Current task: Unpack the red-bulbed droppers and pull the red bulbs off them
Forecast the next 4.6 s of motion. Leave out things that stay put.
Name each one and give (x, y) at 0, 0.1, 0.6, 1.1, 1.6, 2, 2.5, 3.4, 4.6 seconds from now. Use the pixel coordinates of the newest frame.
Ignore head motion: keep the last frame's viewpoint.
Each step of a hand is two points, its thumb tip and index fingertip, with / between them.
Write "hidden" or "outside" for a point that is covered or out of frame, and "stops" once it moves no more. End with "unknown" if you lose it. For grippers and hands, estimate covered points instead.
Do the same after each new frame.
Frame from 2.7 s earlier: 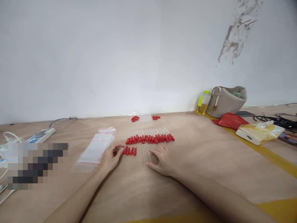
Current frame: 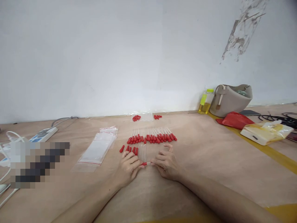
red rubber bulb: (144, 164) (137, 161) (121, 143) (119, 145) (118, 145) stops
clear glass dropper tube: (152, 163) (155, 159) (156, 148) (147, 154) (147, 155) (147, 155) hidden hidden hidden
red rubber bulb: hidden hidden hidden hidden hidden (139, 138) (141, 154) (147, 166) (116, 145)
clear glass dropper tube: hidden hidden hidden hidden hidden (139, 131) (152, 153) (155, 165) (153, 153)
left hand: (142, 165)/(142, 166) (136, 162)/(137, 163) (120, 145)/(119, 141) (123, 147)/(120, 143) (139, 138)/(136, 137) (139, 134)/(136, 137) (138, 155)/(138, 156) (144, 167)/(146, 170) (117, 145)/(114, 142)
right hand: (155, 162)/(153, 165) (160, 158)/(157, 160) (160, 150)/(158, 152) (145, 163)/(147, 155) (146, 162)/(147, 152) (150, 154)/(147, 149) (156, 155)/(155, 144) (156, 166)/(156, 168) (157, 158)/(155, 154)

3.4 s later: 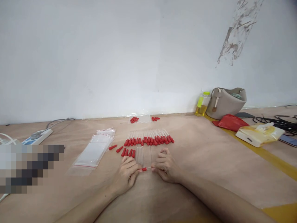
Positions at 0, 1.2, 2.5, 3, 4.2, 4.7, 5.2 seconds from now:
red rubber bulb: (143, 169) (113, 147) (114, 149) hidden (112, 148) hidden hidden
clear glass dropper tube: (152, 167) (150, 156) (145, 158) (145, 157) hidden hidden hidden
red rubber bulb: hidden hidden hidden (125, 143) (144, 170) (120, 148) (115, 148)
clear glass dropper tube: hidden hidden hidden hidden (151, 169) (158, 157) (150, 156)
left hand: (141, 170)/(143, 172) (114, 148)/(110, 145) (121, 147)/(120, 146) (125, 142)/(122, 145) (143, 170)/(143, 172) (119, 151)/(121, 148) (118, 149)/(116, 148)
right hand: (153, 169)/(153, 171) (155, 160)/(153, 156) (143, 169)/(143, 154) (146, 166)/(146, 150) (150, 169)/(151, 171) (163, 157)/(158, 155) (152, 153)/(149, 153)

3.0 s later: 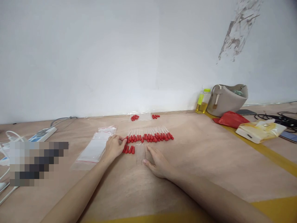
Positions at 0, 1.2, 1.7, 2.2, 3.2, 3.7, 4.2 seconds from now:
red rubber bulb: (126, 140) (143, 165) (121, 144) (116, 145) (114, 145) stops
clear glass dropper tube: hidden (151, 164) (157, 152) (149, 152) (146, 155) hidden hidden
red rubber bulb: hidden hidden hidden hidden (127, 139) (140, 155) (140, 160)
clear glass dropper tube: hidden hidden hidden hidden (131, 133) (150, 154) (148, 160)
left hand: (126, 139)/(123, 141) (143, 164)/(143, 167) (120, 147)/(122, 144) (118, 145)/(117, 145) (128, 139)/(126, 140) (137, 156)/(138, 155) (141, 162)/(142, 159)
right hand: (145, 161)/(146, 146) (150, 164)/(150, 166) (162, 153)/(158, 151) (152, 149)/(149, 149) (145, 154)/(146, 147) (152, 155)/(150, 147) (149, 160)/(148, 160)

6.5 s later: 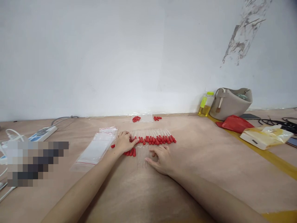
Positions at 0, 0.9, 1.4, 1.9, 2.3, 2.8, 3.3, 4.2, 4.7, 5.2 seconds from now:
red rubber bulb: (131, 139) (142, 158) (142, 165) (142, 166) (141, 166) (112, 144) (115, 147) hidden hidden hidden
clear glass dropper tube: (133, 133) (150, 159) (150, 165) (150, 166) (150, 165) (155, 149) (150, 155) hidden hidden hidden
red rubber bulb: hidden hidden hidden hidden hidden (129, 142) (129, 142) (123, 136) (141, 158) (143, 159)
clear glass dropper tube: hidden hidden hidden hidden hidden (131, 134) (131, 134) (128, 129) (149, 160) (150, 160)
left hand: (138, 139)/(132, 141) (140, 160)/(141, 155) (142, 167)/(142, 166) (141, 167)/(142, 168) (138, 166)/(140, 166) (114, 144)/(114, 139) (122, 145)/(121, 145) (120, 138)/(119, 137) (138, 160)/(139, 161) (143, 161)/(145, 159)
right hand: (147, 159)/(150, 152) (151, 160)/(149, 159) (152, 165)/(151, 166) (153, 165)/(152, 167) (154, 164)/(153, 165) (161, 152)/(158, 153) (150, 157)/(151, 154) (156, 156)/(156, 147) (152, 161)/(148, 155) (153, 159)/(152, 160)

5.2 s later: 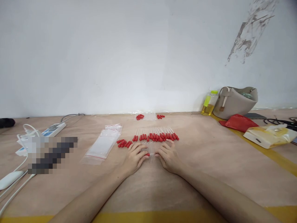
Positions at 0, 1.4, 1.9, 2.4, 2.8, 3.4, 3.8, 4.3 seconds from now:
red rubber bulb: (148, 154) (119, 138) (121, 141) hidden hidden hidden hidden hidden
clear glass dropper tube: (155, 155) (157, 149) (155, 151) hidden hidden hidden hidden hidden
red rubber bulb: (134, 138) (134, 138) (134, 138) (133, 138) (133, 132) (148, 151) (149, 153) (150, 157)
clear glass dropper tube: (136, 131) (136, 131) (136, 131) (138, 128) (138, 125) (156, 151) (156, 153) (157, 157)
left hand: (148, 156)/(149, 154) (120, 139)/(119, 136) (120, 138)/(119, 138) (136, 135)/(132, 138) (133, 134)/(131, 135) (147, 152)/(146, 152) (151, 154)/(150, 153) (151, 158)/(146, 159)
right hand: (157, 154)/(156, 155) (162, 149)/(160, 151) (152, 158)/(154, 151) (160, 150)/(156, 144) (162, 147)/(161, 137) (157, 153)/(154, 148) (157, 154)/(156, 154) (159, 156)/(158, 157)

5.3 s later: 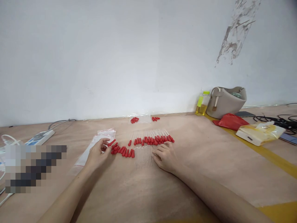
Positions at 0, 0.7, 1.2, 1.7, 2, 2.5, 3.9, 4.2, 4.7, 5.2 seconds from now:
red rubber bulb: (112, 142) (114, 149) hidden hidden hidden hidden hidden hidden hidden hidden
red rubber bulb: (129, 143) (129, 143) (129, 143) (134, 148) (137, 152) (144, 160) (118, 148) (116, 150) hidden hidden
clear glass dropper tube: (132, 136) (132, 136) (132, 136) (141, 145) (146, 151) (151, 160) (153, 156) (152, 157) hidden hidden
red-bulbed glass dropper: hidden hidden hidden hidden hidden (136, 139) (136, 139) (136, 139) (136, 139) (131, 134)
left hand: (109, 146)/(110, 140) (121, 150)/(121, 147) (126, 145)/(124, 146) unknown
right hand: (155, 153)/(154, 154) (150, 165)/(150, 154) (150, 167)/(149, 149) (154, 159)/(156, 139) (154, 158)/(155, 142) (153, 160)/(151, 159) (153, 161)/(154, 154) (151, 164)/(152, 152) (154, 163)/(153, 148) (158, 152)/(159, 140)

